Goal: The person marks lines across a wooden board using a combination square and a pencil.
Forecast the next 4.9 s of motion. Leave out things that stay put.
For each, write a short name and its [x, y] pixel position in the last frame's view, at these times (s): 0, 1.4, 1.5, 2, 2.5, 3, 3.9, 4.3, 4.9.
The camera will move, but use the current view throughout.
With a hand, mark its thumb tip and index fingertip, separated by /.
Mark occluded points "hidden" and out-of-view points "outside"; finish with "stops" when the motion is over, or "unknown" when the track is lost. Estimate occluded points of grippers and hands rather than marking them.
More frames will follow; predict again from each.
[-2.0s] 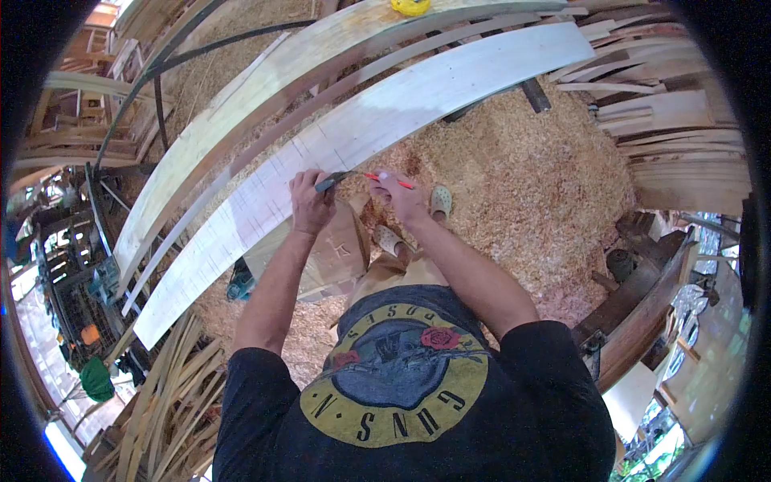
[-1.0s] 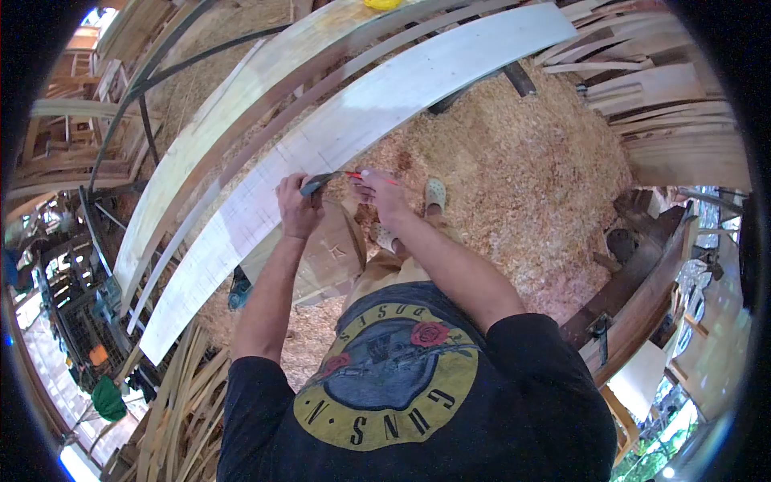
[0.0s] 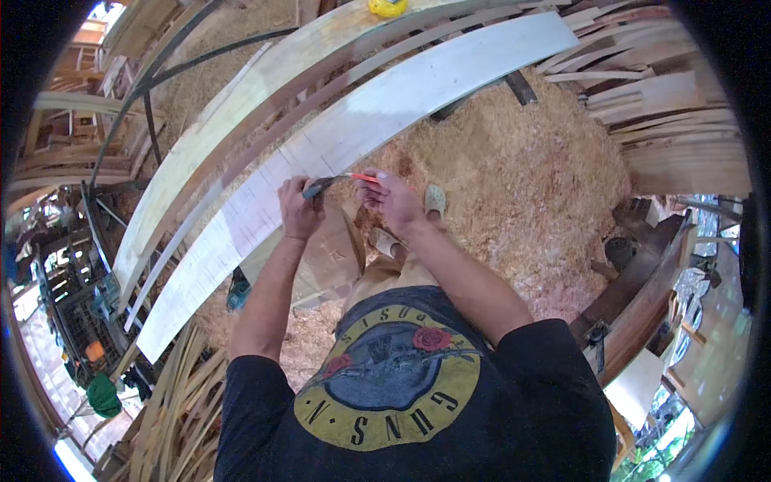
metal combination square: [320, 186] [341, 184] [341, 183] [341, 183] [341, 183] [339, 181] [334, 175] stops
red carpenter pencil: [366, 178] [380, 200] [380, 200] [381, 198] [381, 198] [404, 177] [328, 128] [335, 148] [328, 135]
left hand: [323, 191]/[320, 181] [331, 205]/[329, 179] stops
right hand: [381, 173]/[365, 173] [364, 210]/[360, 203] [366, 209]/[360, 203] [366, 208]/[359, 202] [365, 209]/[360, 201] [408, 157]/[391, 165] [317, 131]/[315, 121] [325, 148]/[320, 138] [320, 139]/[313, 129]

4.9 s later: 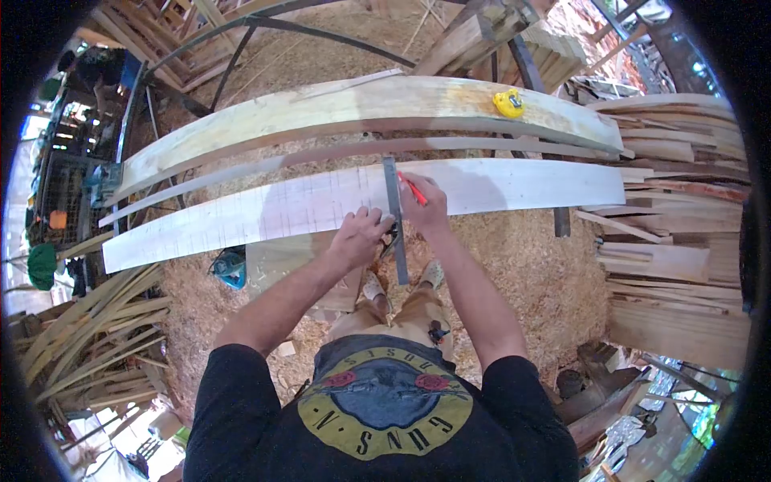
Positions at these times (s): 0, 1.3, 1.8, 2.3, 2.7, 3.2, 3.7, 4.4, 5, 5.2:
metal combination square: [394, 221] [396, 223] [396, 223] [396, 223] [396, 224] [396, 223] [396, 224] [392, 242] [372, 222] [379, 223]
red carpenter pencil: [413, 189] [422, 226] [421, 238] [419, 228] [428, 234] [421, 216] [437, 244] [480, 260] [479, 271] [477, 273]
right hand: [405, 188]/[404, 176] [417, 224]/[416, 211] [412, 234]/[411, 223] [411, 223]/[410, 212] [420, 233]/[416, 222] [412, 215]/[411, 203] [427, 243]/[422, 237] [470, 259]/[468, 247] [463, 266]/[463, 263] [463, 269]/[463, 265]

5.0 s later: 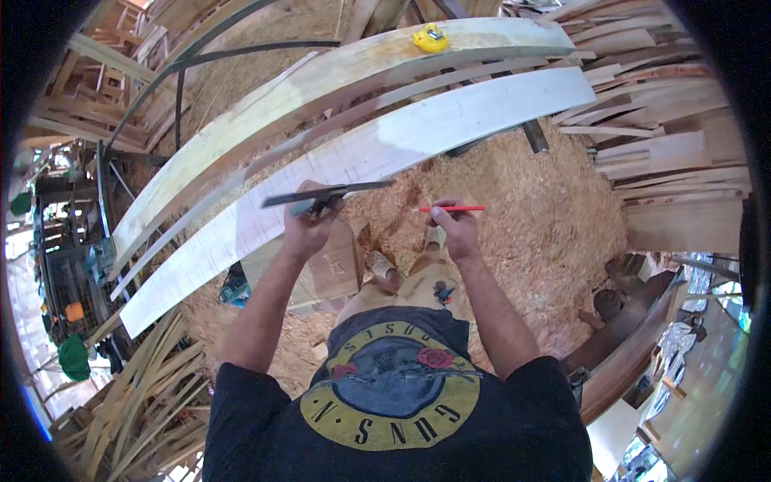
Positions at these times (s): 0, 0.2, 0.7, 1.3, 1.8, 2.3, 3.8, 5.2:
metal combination square: [323, 196] [334, 196] [348, 193] [347, 194] [346, 194] [346, 194] [346, 194] [377, 190]
red carpenter pencil: [453, 208] [454, 212] [445, 215] [432, 212] [394, 201] [389, 200] [381, 197] [409, 224]
left hand: [340, 205]/[336, 195] [343, 209]/[342, 201] [349, 200]/[347, 192] [346, 200]/[345, 194] [349, 198]/[346, 193] [351, 198]/[345, 192] [350, 197]/[348, 193] [365, 211]/[367, 185]
right hand: [434, 209]/[434, 206] [437, 212]/[437, 208] [429, 215]/[430, 211] [416, 212]/[413, 205] [387, 195]/[382, 189] [381, 195]/[375, 189] [392, 193]/[379, 192] [392, 225]/[389, 223]

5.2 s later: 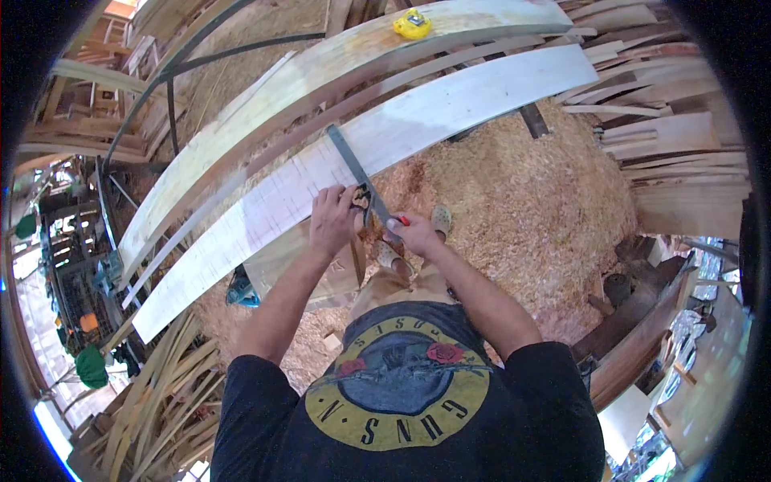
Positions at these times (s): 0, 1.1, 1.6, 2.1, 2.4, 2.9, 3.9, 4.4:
red carpenter pencil: [402, 221] [401, 219] [440, 177] [388, 129] [364, 126] [361, 128] [362, 136] [379, 158]
right hand: [385, 223]/[383, 220] [385, 221]/[382, 220] [450, 154]/[429, 169] [366, 133]/[368, 129] [348, 130]/[343, 122] [347, 133]/[342, 125] [345, 135]/[343, 127] [365, 158]/[360, 150]

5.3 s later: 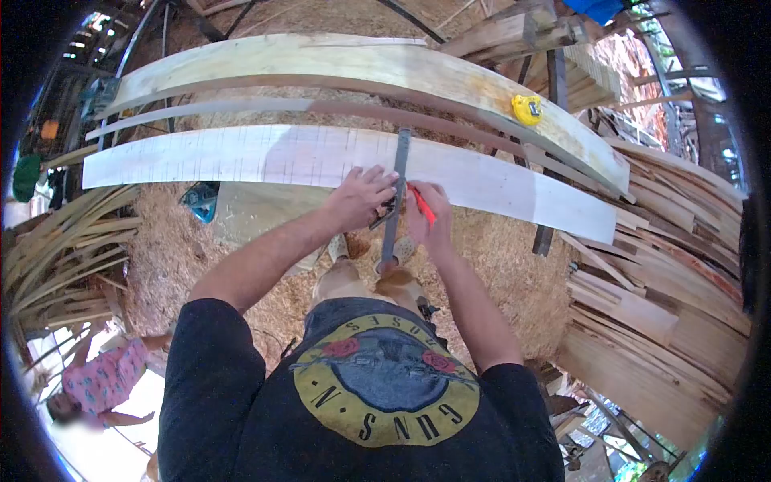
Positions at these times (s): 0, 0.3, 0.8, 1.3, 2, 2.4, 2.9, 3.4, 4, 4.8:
metal combination square: [395, 196] [394, 198] [395, 197] [395, 197] [369, 192] [380, 196] stops
red carpenter pencil: [423, 204] [422, 209] [426, 206] [422, 214] [441, 277] [434, 279] [425, 280] [415, 275] [412, 237] [407, 228]
left hand: [370, 208]/[393, 189] [369, 208]/[390, 190] [370, 208]/[392, 189] [371, 208]/[393, 191] [362, 198]/[371, 176] [372, 205]/[382, 195] stops
right hand: [411, 194]/[412, 183] [410, 199]/[410, 189] [416, 199]/[418, 188] [409, 207]/[411, 195] [429, 270]/[429, 265] [423, 272]/[424, 269] [414, 273]/[414, 270] [405, 267]/[405, 264] [407, 223]/[405, 214] [403, 217]/[402, 206]

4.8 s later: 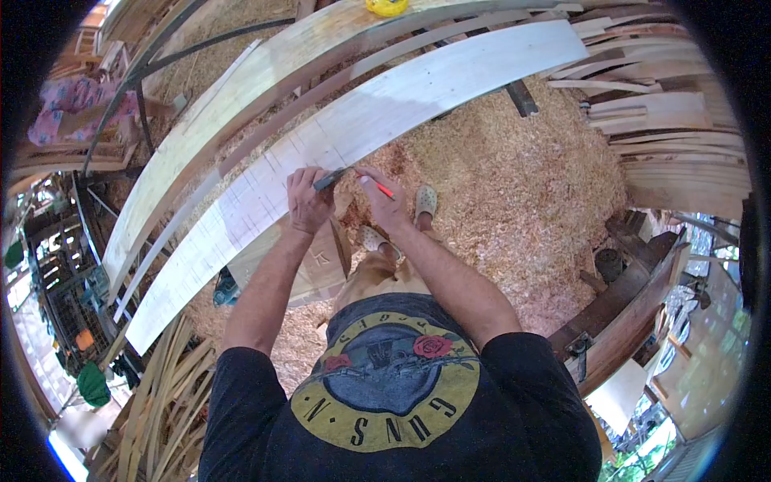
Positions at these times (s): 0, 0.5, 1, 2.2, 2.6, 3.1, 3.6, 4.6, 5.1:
red carpenter pencil: [377, 184] [378, 183] [380, 184] [375, 178] [410, 186] [415, 194] [404, 188] [382, 179] [385, 177]
right hand: [364, 179]/[358, 170] [366, 179]/[363, 173] [367, 180]/[360, 173] [364, 176]/[360, 172] [398, 180]/[389, 173] [402, 188]/[394, 185] [393, 183]/[384, 181] [369, 174]/[366, 168] [372, 172]/[370, 166]

